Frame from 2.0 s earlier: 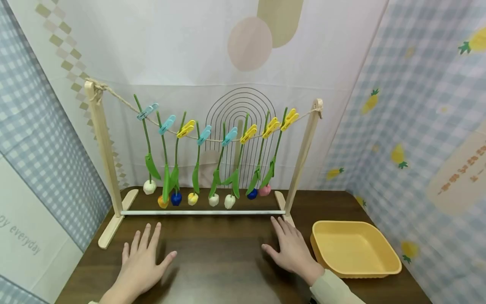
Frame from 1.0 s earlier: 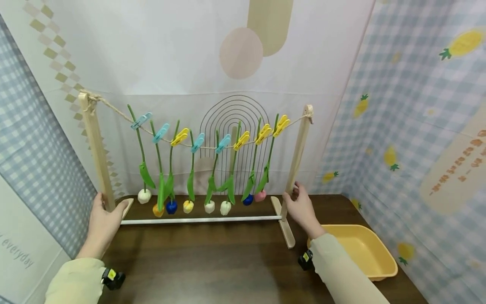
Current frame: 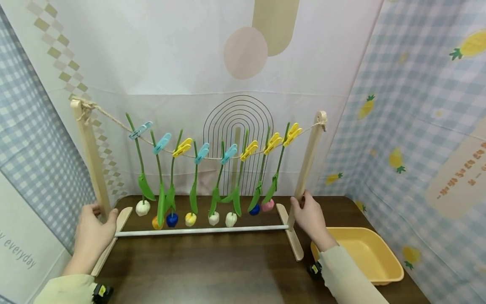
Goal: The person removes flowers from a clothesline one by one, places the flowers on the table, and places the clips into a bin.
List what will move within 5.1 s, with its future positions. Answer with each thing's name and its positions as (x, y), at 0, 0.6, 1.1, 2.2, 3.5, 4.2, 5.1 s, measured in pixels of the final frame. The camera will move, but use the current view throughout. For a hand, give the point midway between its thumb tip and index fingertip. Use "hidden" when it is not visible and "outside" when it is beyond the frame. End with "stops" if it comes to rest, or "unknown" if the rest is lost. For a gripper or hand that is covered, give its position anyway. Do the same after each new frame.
left hand: (110, 207) (104, 210) (105, 210) (104, 210) (106, 224) (181, 241) (243, 222)
right hand: (296, 196) (298, 200) (299, 201) (297, 200) (298, 210) (306, 194) (307, 141)

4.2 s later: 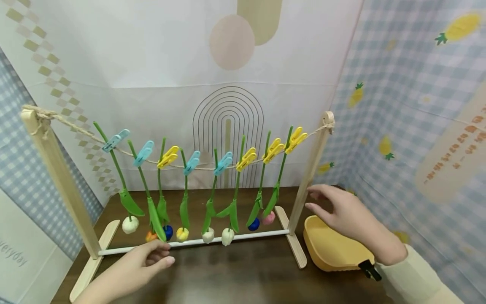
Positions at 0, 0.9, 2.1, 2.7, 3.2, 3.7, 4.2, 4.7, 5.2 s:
pink tulip: (276, 191) (276, 191) (283, 192) (283, 200) (283, 210) (262, 227) (233, 243) (203, 276) (174, 289)
yellow clothespin: (296, 140) (296, 140) (294, 141) (295, 144) (294, 145) (298, 144) (300, 163) (294, 199) (294, 225)
left hand: (173, 254) (240, 236) (291, 172) (290, 175) (289, 180) (274, 201) (257, 229) (236, 261) (215, 281)
right hand: (308, 199) (312, 148) (300, 132) (298, 138) (301, 144) (305, 143) (309, 165) (300, 202) (295, 222)

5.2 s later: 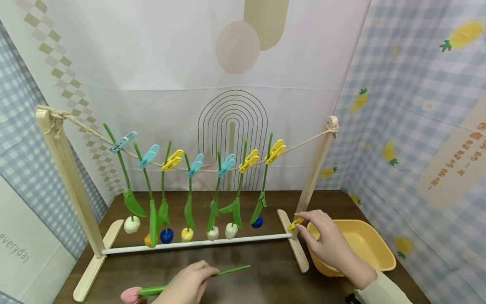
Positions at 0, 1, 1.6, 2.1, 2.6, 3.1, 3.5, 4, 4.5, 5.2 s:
pink tulip: (178, 284) (164, 288) (161, 289) (165, 290) (165, 293) (138, 298) stops
yellow clothespin: (295, 224) (312, 235) (328, 241) (329, 245) (328, 246) (324, 255) stops
left hand: (218, 277) (200, 290) (198, 295) (198, 295) (198, 295) (201, 297) (221, 282) (253, 238) (268, 209) (271, 186)
right hand: (297, 221) (316, 236) (331, 239) (330, 245) (330, 246) (329, 244) (320, 228) (307, 194) (295, 160) (279, 145)

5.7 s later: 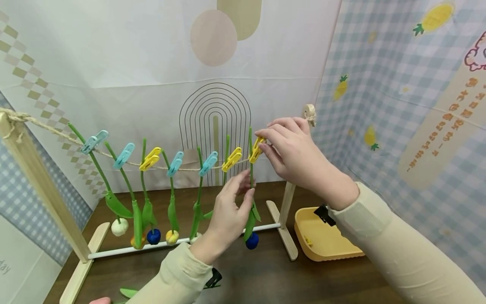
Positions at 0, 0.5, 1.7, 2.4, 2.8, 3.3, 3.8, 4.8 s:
blue tulip: (251, 198) (249, 200) (239, 208) (212, 231) (200, 243) (179, 261) (163, 275) (153, 287)
yellow clothespin: (257, 150) (258, 152) (260, 152) (264, 180) (268, 195) (278, 207) (299, 214) (317, 230)
left hand: (255, 180) (253, 180) (242, 191) (232, 218) (223, 237) (207, 255) (194, 272) (185, 288)
right hand: (260, 141) (260, 148) (266, 151) (266, 181) (271, 195) (282, 207) (303, 215) (319, 229)

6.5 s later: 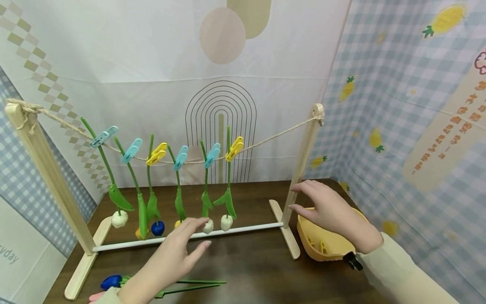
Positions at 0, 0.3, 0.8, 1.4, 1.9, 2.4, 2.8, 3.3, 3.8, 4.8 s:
white tulip: (228, 192) (228, 192) (228, 192) (228, 192) (230, 207) (230, 207) (230, 208) (225, 211) (211, 219) (177, 249)
yellow clothespin: (235, 149) (235, 149) (235, 149) (234, 149) (236, 156) (237, 161) (237, 163) (236, 154) (250, 164) (283, 198)
left hand: (213, 231) (220, 214) (231, 191) (234, 183) (235, 184) (235, 188) (235, 189) (231, 194) (223, 203) (209, 241)
right hand: (292, 200) (280, 192) (260, 169) (236, 145) (238, 147) (241, 153) (241, 158) (244, 152) (256, 164) (288, 199)

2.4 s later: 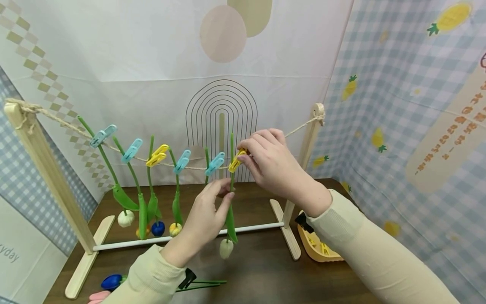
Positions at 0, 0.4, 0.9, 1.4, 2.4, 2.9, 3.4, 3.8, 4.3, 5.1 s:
white tulip: (230, 208) (230, 209) (225, 212) (210, 220) (176, 250) (166, 268) (163, 281) (164, 284) (165, 284) (164, 291)
yellow clothespin: (237, 161) (237, 164) (236, 155) (250, 165) (284, 199) (304, 214) (313, 222) (316, 224) (317, 226) (310, 248)
left hand: (235, 189) (235, 190) (231, 194) (224, 204) (209, 241) (201, 263) (198, 280) (198, 284) (198, 283) (210, 236)
right hand: (241, 154) (242, 159) (244, 153) (256, 165) (288, 200) (307, 214) (315, 223) (317, 224) (318, 224) (286, 211)

